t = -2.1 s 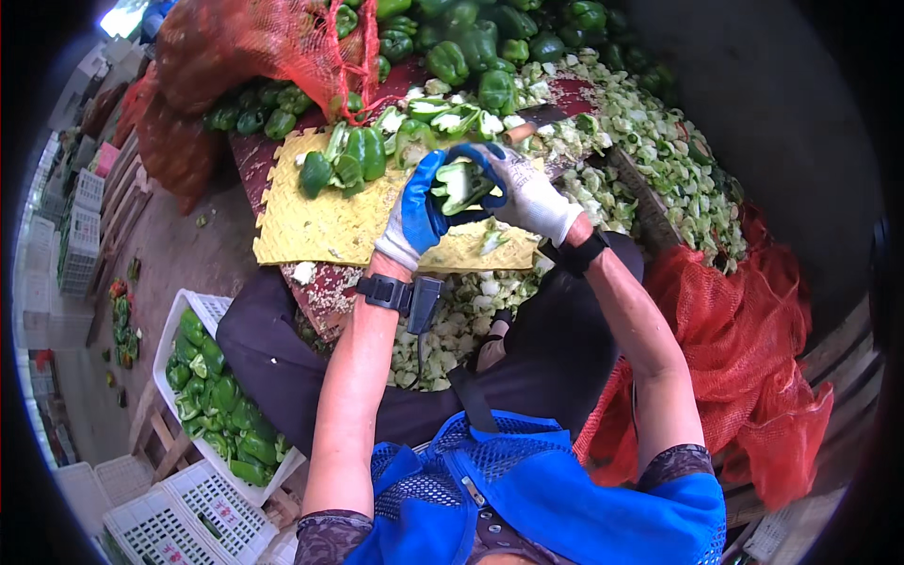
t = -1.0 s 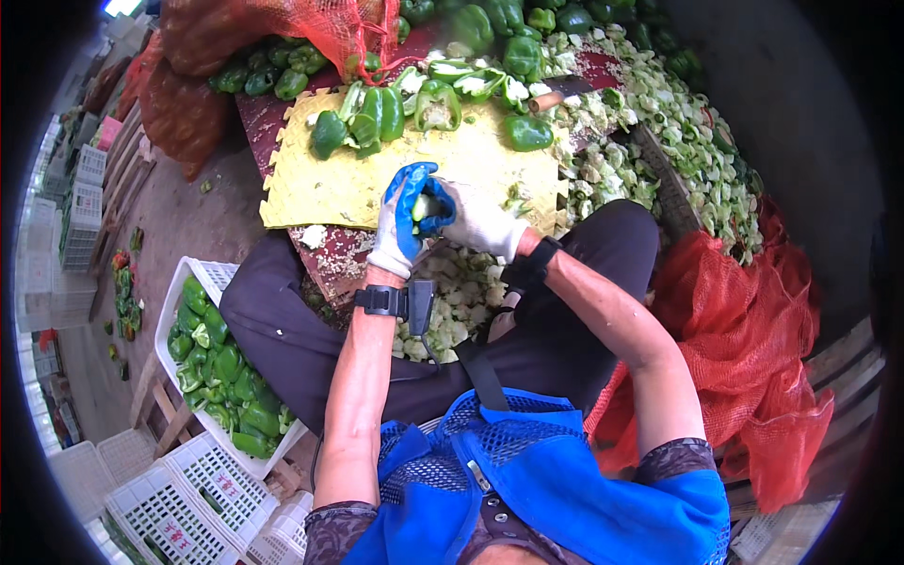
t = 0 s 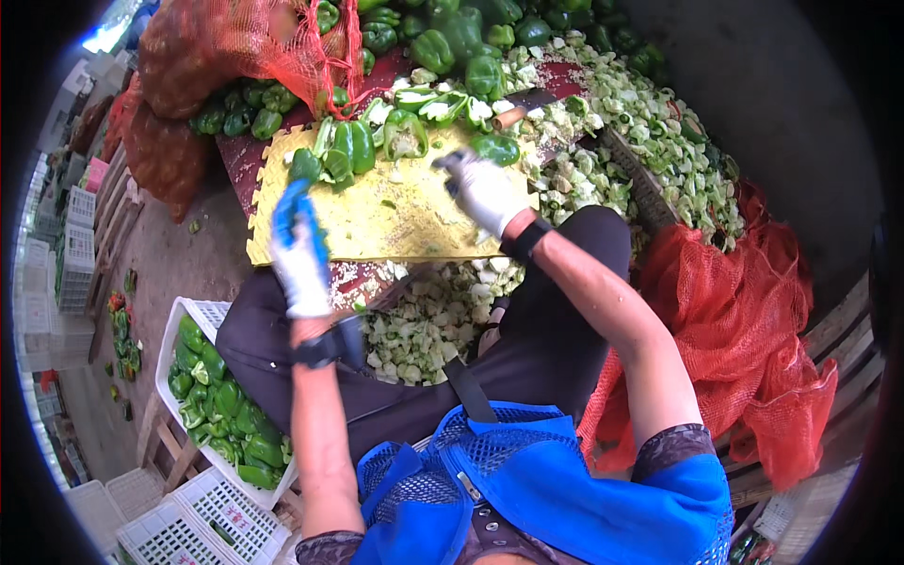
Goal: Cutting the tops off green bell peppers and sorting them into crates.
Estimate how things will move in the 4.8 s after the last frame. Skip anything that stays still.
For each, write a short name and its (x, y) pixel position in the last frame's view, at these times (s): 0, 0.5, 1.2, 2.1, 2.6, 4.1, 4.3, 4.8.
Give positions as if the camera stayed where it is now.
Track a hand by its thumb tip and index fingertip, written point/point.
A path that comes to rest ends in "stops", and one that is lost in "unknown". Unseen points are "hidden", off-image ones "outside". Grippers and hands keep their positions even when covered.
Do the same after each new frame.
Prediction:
green bell pepper half: (308, 233) (179, 402) hidden hidden hidden hidden hidden hidden
green bell pepper half: (494, 148) (487, 149) (353, 199) (366, 252) (371, 250) (344, 236) (210, 288) (239, 449)
green bell pepper half: (404, 136) (404, 136) (404, 136) (404, 136) (404, 136) (404, 136) (404, 136) (422, 139)
left hand: (300, 207)/(295, 187) (176, 391)/(171, 390) (352, 226)/(352, 200) (352, 224)/(358, 202) (354, 226)/(358, 209) (351, 229)/(348, 206) (227, 276)/(219, 259) (235, 437)/(221, 447)
right hand: (452, 180)/(445, 168) (501, 148)/(497, 130) (392, 204)/(378, 172) (399, 264)/(365, 232) (401, 240)/(389, 208) (455, 140)/(449, 115) (437, 124)/(430, 92) (437, 116)/(437, 99)

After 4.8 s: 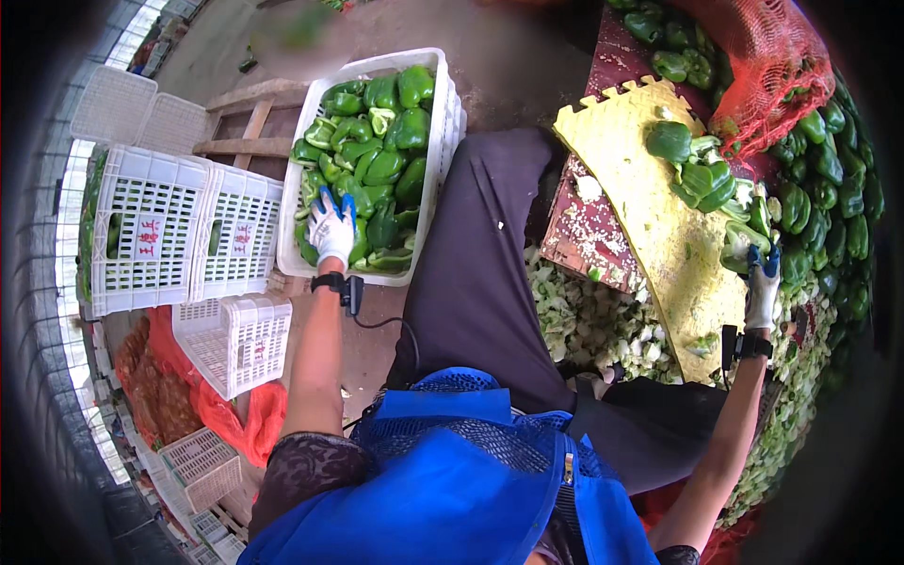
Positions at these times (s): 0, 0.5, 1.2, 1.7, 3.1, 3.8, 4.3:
green bell pepper half: (742, 249) (665, 274) (683, 281) (662, 280) (699, 278) (383, 133) (361, 175)
left hand: (337, 194)/(313, 184) (654, 201)/(671, 186) (675, 239)/(685, 220) (661, 259)/(667, 236) (687, 252)/(695, 236) (400, 143)/(372, 120) (390, 180)/(374, 164)
right hand: (755, 244)/(765, 234) (685, 249)/(689, 206) (656, 290)/(686, 253) (633, 300)/(658, 270) (744, 288)/(777, 279) (720, 261)/(734, 242) (714, 257)/(728, 235)

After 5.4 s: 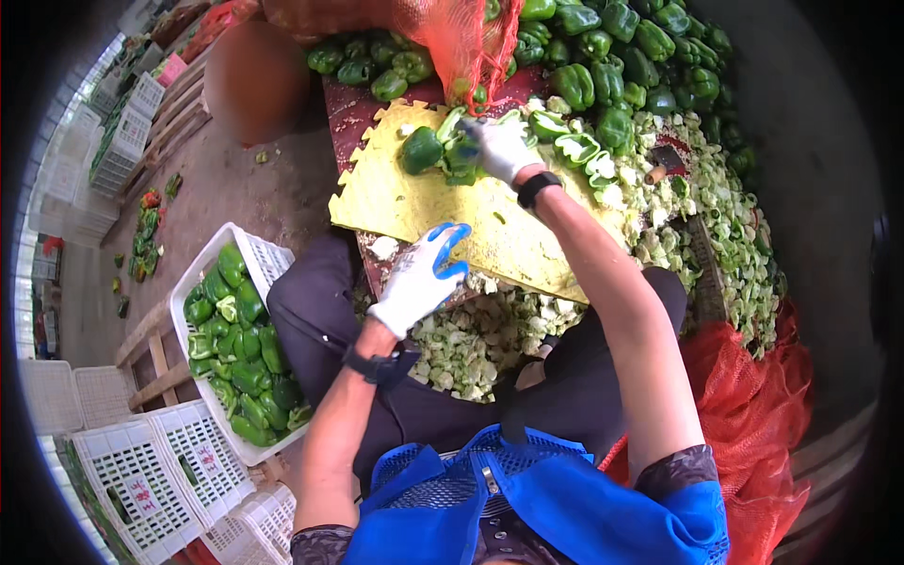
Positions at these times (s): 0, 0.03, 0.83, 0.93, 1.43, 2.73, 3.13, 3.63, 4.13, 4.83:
green bell pepper piece: (459, 160) (456, 161) (440, 230) (448, 240) (467, 245) hidden hidden hidden hidden hidden
green bell pepper half: (483, 148) (483, 148) (483, 148) (483, 148) (483, 148) (449, 236) (453, 247) (447, 246) (456, 204) (196, 364)
left hand: (450, 275)/(461, 225) (453, 266)/(462, 223) (431, 227)/(427, 197) (437, 232)/(433, 201) (464, 243)/(464, 221) (418, 201)/(450, 177) (433, 203)/(463, 185) (416, 209)/(448, 194) (468, 205)/(441, 169) (193, 355)/(183, 364)
right hand: (472, 147)/(468, 120) (465, 154)/(458, 129) (462, 215)/(455, 172) (455, 222)/(437, 182) (475, 196)/(471, 196) (505, 198)/(496, 181) (485, 268)/(454, 237) (523, 234)/(509, 212) (529, 226)/(524, 212) (517, 236)/(506, 222)

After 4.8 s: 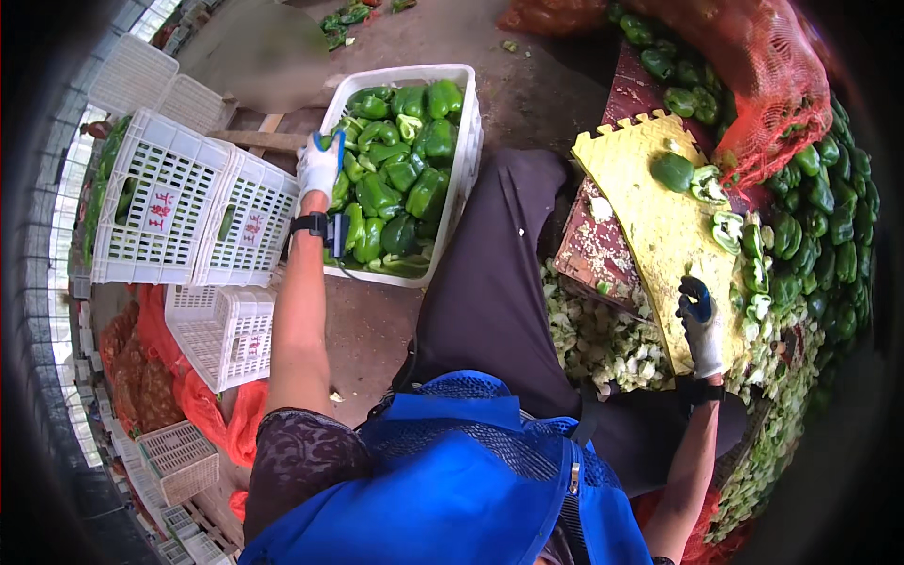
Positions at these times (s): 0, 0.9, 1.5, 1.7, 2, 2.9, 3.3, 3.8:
dark green bell pepper half: (671, 172) (677, 177) (669, 229) (691, 250) (697, 242) (714, 312) (705, 280) (502, 83)
left hand: (335, 134)/(313, 134) (448, 99)/(452, 84) (662, 187)/(689, 201) (696, 209)/(712, 220) (696, 192)/(713, 211) (729, 247)/(745, 288) (715, 272)/(720, 261) (516, 77)/(515, 73)
right hand: (683, 295)/(684, 278) (672, 178)/(693, 162) (704, 253)/(719, 222) (680, 284)/(696, 236) (685, 279)/(704, 244) (724, 301)/(745, 274) (746, 290)/(753, 283) (709, 268)/(714, 257)

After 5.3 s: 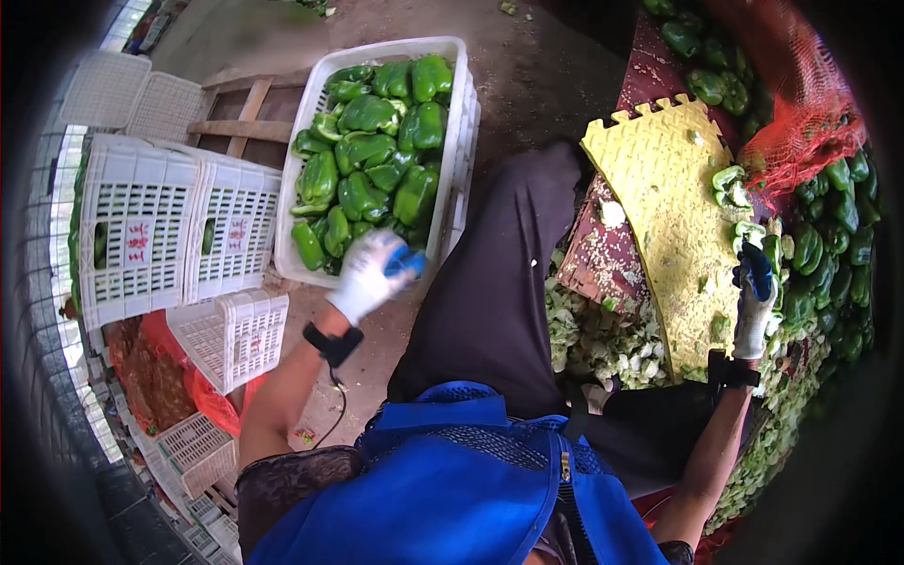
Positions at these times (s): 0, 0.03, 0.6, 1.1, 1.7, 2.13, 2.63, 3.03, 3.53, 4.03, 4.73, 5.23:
green bell pepper half: (747, 237) (747, 237) (747, 237) (721, 202) (732, 260) (697, 271) (691, 275) (687, 251) (695, 259) (335, 88) hidden hidden
green bell pepper half: (732, 189) (732, 189) (732, 189) (732, 189) (732, 189) (732, 189) (732, 189) (732, 189) (732, 189) (721, 186) (674, 184) (683, 302)
white plastic crate of pepper halves: (374, 160) (374, 160) (366, 164) (366, 197) stops
left hand: (405, 260)/(397, 234) (405, 278)/(400, 251) (394, 287)/(396, 274) (350, 279)/(344, 256) (734, 304)/(733, 233) (701, 249)/(717, 255) (707, 259)/(716, 244) (694, 218)/(713, 233) (694, 273)/(714, 239) (349, 84)/(344, 72) (690, 210)/(690, 154) (720, 272)/(730, 256)
right hand: (747, 266)/(749, 248) (746, 264)/(748, 245) (741, 269)/(744, 258) (738, 221)/(755, 204) (734, 276)/(720, 268) (696, 318)/(716, 285) (673, 314)/(686, 282) (750, 313)/(768, 301) (735, 265)/(757, 251) (719, 210)/(728, 179) (655, 235)/(687, 198) (671, 319)/(694, 276)

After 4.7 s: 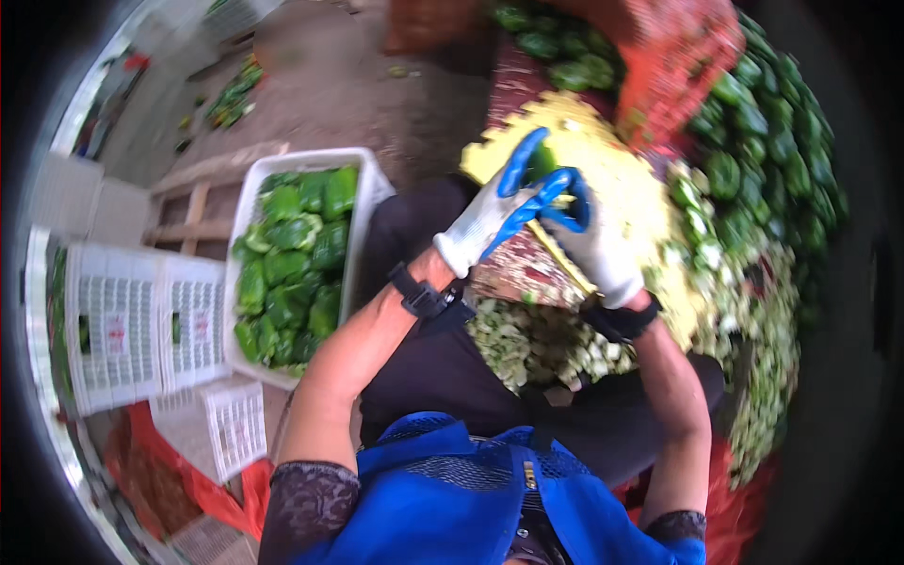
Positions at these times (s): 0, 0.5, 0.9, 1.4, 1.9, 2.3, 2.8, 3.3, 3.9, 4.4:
green bell pepper half: (541, 165) (592, 265) (585, 264) (599, 258) (612, 275) (596, 231) (598, 258) (377, 170) (266, 233) hidden
left hand: (551, 177)/(545, 135) (612, 221)/(626, 208) (587, 225)/(597, 212) (603, 226)/(620, 218) (613, 268)/(627, 232) (599, 194)/(619, 199) (598, 204)/(626, 222) (365, 133)/(389, 126) (281, 222)/(264, 207) (291, 187)/(305, 179)
right hand: (544, 216)/(568, 176) (585, 283)/(595, 238) (591, 279)/(611, 248) (587, 277)/(610, 246) (659, 253)/(671, 239) (670, 257)/(685, 240) (634, 267)/(643, 243) (643, 259)/(644, 244) (627, 262)/(622, 245) (626, 248)/(625, 229)

